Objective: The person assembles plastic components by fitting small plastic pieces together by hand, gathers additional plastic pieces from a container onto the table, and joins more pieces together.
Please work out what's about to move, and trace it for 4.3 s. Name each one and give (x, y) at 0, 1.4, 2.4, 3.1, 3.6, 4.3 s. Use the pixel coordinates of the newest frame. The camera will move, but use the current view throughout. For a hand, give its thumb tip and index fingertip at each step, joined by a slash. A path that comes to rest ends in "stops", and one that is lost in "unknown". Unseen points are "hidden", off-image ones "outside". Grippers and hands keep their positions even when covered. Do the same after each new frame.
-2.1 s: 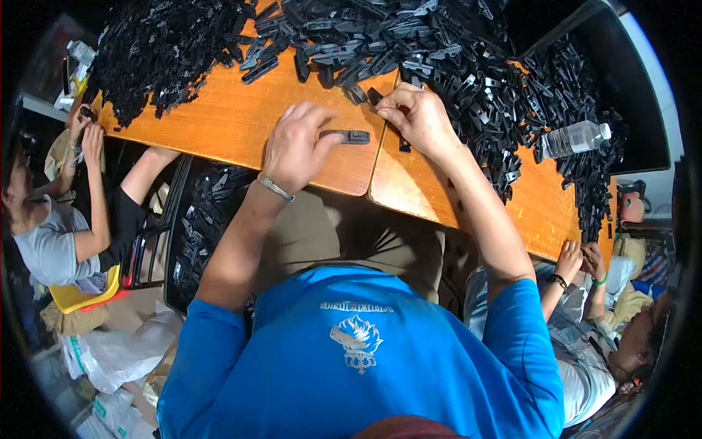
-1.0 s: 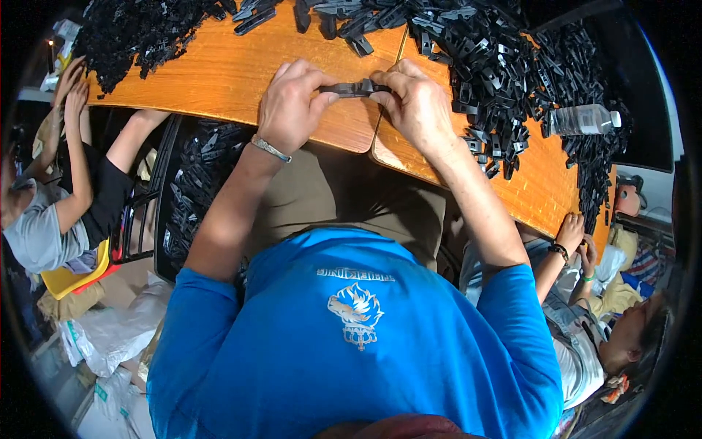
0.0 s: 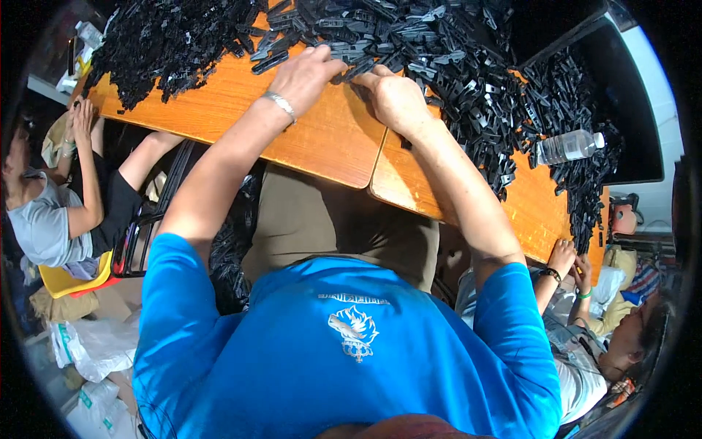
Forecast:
long black plastic piece: hidden (298, 61) (298, 61) (299, 61) (301, 108) (285, 110)
small black plastic clip: hidden hidden hidden (376, 102) (351, 124) (299, 106)
left hand: (327, 74)/(338, 64) (307, 125)/(307, 113) (308, 128)/(307, 117) (304, 78)/(297, 60) (297, 110)/(300, 95) (289, 114)/(284, 108)
right hand: (373, 94)/(357, 81) (345, 128)/(363, 107) (337, 123)/(335, 109) (380, 110)/(378, 98) (351, 134)/(351, 118) (304, 112)/(298, 100)

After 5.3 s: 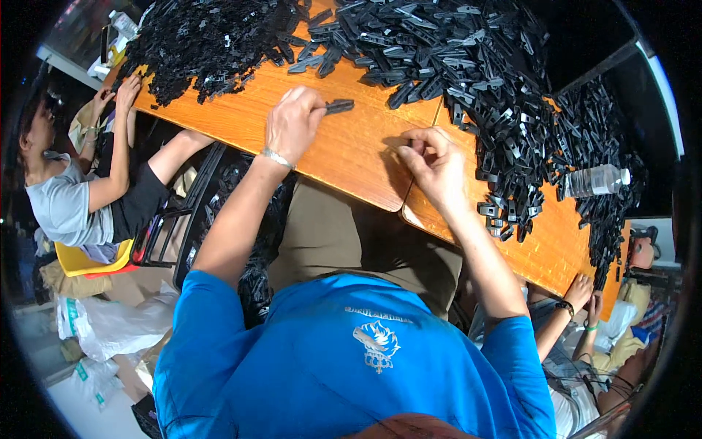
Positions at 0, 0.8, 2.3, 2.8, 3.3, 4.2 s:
long black plastic piece: (336, 106) (355, 135) hidden hidden hidden hidden
small black plastic clip: (418, 146) (391, 159) hidden hidden hidden hidden
long black plastic piece: hidden hidden (396, 96) (371, 107) (362, 135) (359, 136)
left hand: (321, 110)/(318, 108) (336, 144)/(350, 131) (391, 109)/(386, 95) (361, 111)/(360, 105) (351, 130)/(369, 117) (349, 139)/(351, 122)
right hand: (400, 153)/(407, 140) (400, 170)/(398, 151) (456, 119)/(448, 105) (431, 129)/(425, 115) (437, 136)/(435, 117) (428, 136)/(435, 131)

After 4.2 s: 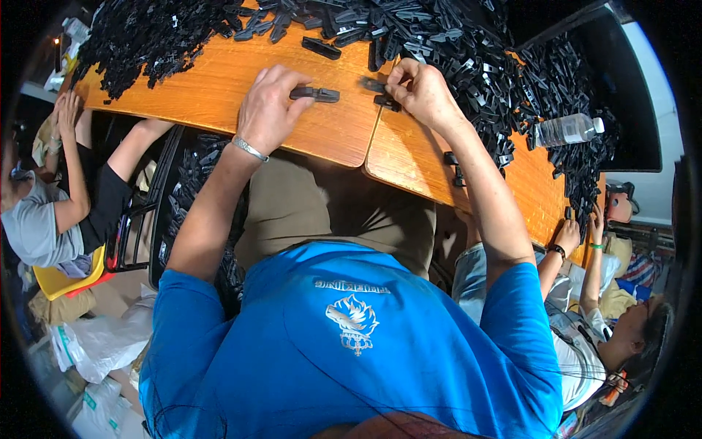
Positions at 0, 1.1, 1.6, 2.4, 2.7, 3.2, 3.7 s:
small black plastic clip: (374, 85) hidden (333, 82) (313, 95) hidden hidden hidden
long black plastic piece: hidden hidden hidden hidden hidden (322, 57) (301, 66)
small black plastic clip: (387, 103) hidden hidden hidden (387, 102) (391, 112) (369, 112)
left hand: (305, 99)/(305, 81) (319, 86)/(320, 72) (313, 86)/(310, 78) (293, 105)/(291, 94) (217, 132)/(225, 113) (320, 50)/(317, 45) (290, 71)/(287, 63)
right hand: (388, 89)/(394, 85) (338, 86)/(345, 77) (340, 92)/(339, 75) (320, 103)/(316, 89) (379, 110)/(380, 95) (398, 119)/(383, 101) (361, 121)/(357, 106)

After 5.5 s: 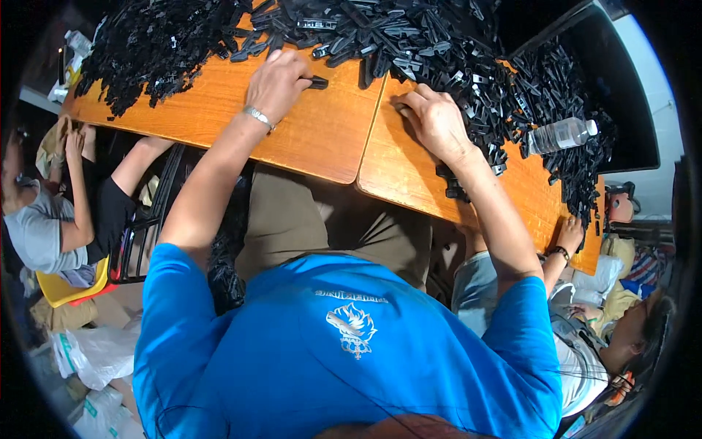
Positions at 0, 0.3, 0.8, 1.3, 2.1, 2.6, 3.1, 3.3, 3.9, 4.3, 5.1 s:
long black plastic piece: (313, 82) (309, 102) (310, 125) (296, 123) hidden hidden hidden hidden hidden hidden hidden
small black plastic clip: (401, 106) (367, 137) (366, 137) (323, 122) hidden hidden hidden hidden hidden hidden hidden
long black plastic piece: hidden hidden hidden hidden hidden (357, 76) (323, 87) (327, 104) (326, 120) stops
small black plastic clip: hidden hidden hidden hidden hidden (391, 83) (393, 104) (385, 104) (360, 124) (367, 123) (348, 113)
left hand: (306, 79)/(307, 70) (304, 111)/(298, 102) (294, 113)/(321, 96) (293, 128)/(291, 113) (235, 114)/(244, 99) (353, 86)/(354, 71) (318, 97)/(310, 87) (316, 109)/(311, 101) (313, 125)/(312, 113) stops
right hand: (407, 111)/(400, 103) (373, 143)/(360, 123) (373, 146)/(374, 133) (328, 132)/(328, 115) (384, 97)/(385, 92) (388, 92)/(393, 81) (396, 109)/(394, 100) (375, 113)/(378, 98) (358, 133)/(359, 118) (375, 127)/(368, 116) (349, 123)/(349, 109)

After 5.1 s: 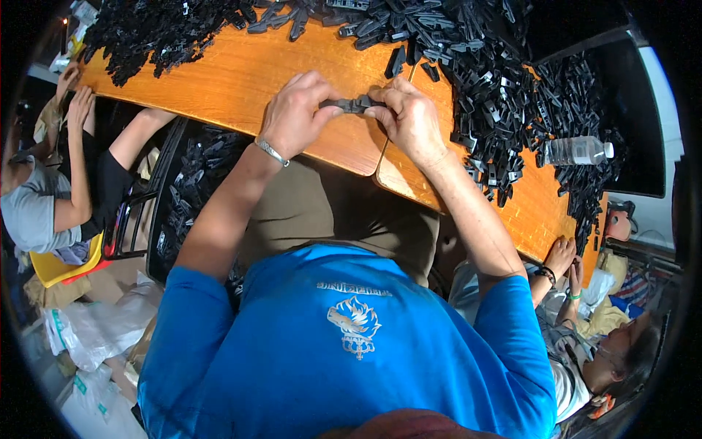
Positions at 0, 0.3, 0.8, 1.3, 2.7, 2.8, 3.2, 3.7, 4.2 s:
long black plastic piece: (343, 105) (327, 105) hidden hidden hidden hidden hidden hidden hidden
small black plastic clip: (370, 102) (339, 103) hidden hidden hidden hidden hidden hidden hidden
long black plastic piece: (395, 61) (395, 61) (395, 61) (388, 75) (323, 95) (293, 113) hidden hidden hidden
small black plastic clip: (430, 71) (430, 71) (427, 69) hidden (337, 96) (311, 116) hidden hidden hidden
long black plastic piece: hidden hidden hidden hidden hidden hidden hidden (369, 57) (349, 88)
left hand: (333, 111)/(333, 98) (323, 112)/(323, 104) (361, 75)/(355, 64) (389, 70)/(382, 66) (311, 104)/(308, 96) (269, 116)/(271, 107) (339, 58)/(347, 28) (353, 57)/(363, 36) (343, 87)/(356, 64)
right hand: (370, 113)/(371, 98) (341, 115)/(344, 103) (426, 81)/(433, 69) (422, 103)/(418, 90) (336, 107)/(338, 95) (320, 124)/(322, 113) (455, 144)/(458, 129) (432, 125)/(436, 104) (409, 107)/(414, 93)

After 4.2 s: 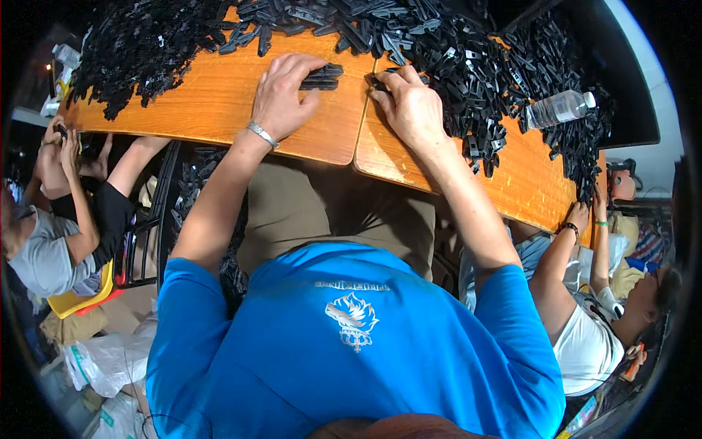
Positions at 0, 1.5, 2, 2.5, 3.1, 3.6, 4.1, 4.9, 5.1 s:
long black plastic piece: (318, 85) (305, 119) hidden hidden hidden hidden hidden hidden hidden
small black plastic clip: (378, 83) (318, 116) hidden hidden hidden hidden hidden hidden hidden
long black plastic piece: (320, 77) (311, 89) (311, 89) (306, 89) (313, 116) (294, 116) hidden hidden hidden
small black plastic clip: hidden (386, 96) (382, 93) (381, 104) (337, 108) (304, 112) hidden hidden hidden
long black plastic piece: (325, 70) (305, 63) (305, 63) (305, 63) (305, 63) (305, 63) (316, 62) (283, 101) (276, 99)
small black plastic clip: hidden (378, 75) (378, 75) (378, 75) (378, 75) (378, 75) (372, 79) (333, 94) (317, 94)
left hand: (312, 85)/(320, 62) (301, 124)/(299, 116) (249, 110)/(252, 96) (317, 102)/(300, 92) (306, 123)/(302, 107) (288, 121)/(284, 112) (304, 77)/(318, 57) (285, 103)/(280, 93) (289, 106)/(284, 98)
right hand: (378, 93)/(381, 79) (326, 121)/(321, 106) (381, 99)/(387, 86) (395, 112)/(387, 102) (341, 119)/(340, 103) (311, 119)/(310, 107) (385, 87)/(372, 76) (341, 109)/(342, 95) (326, 101)/(324, 88)

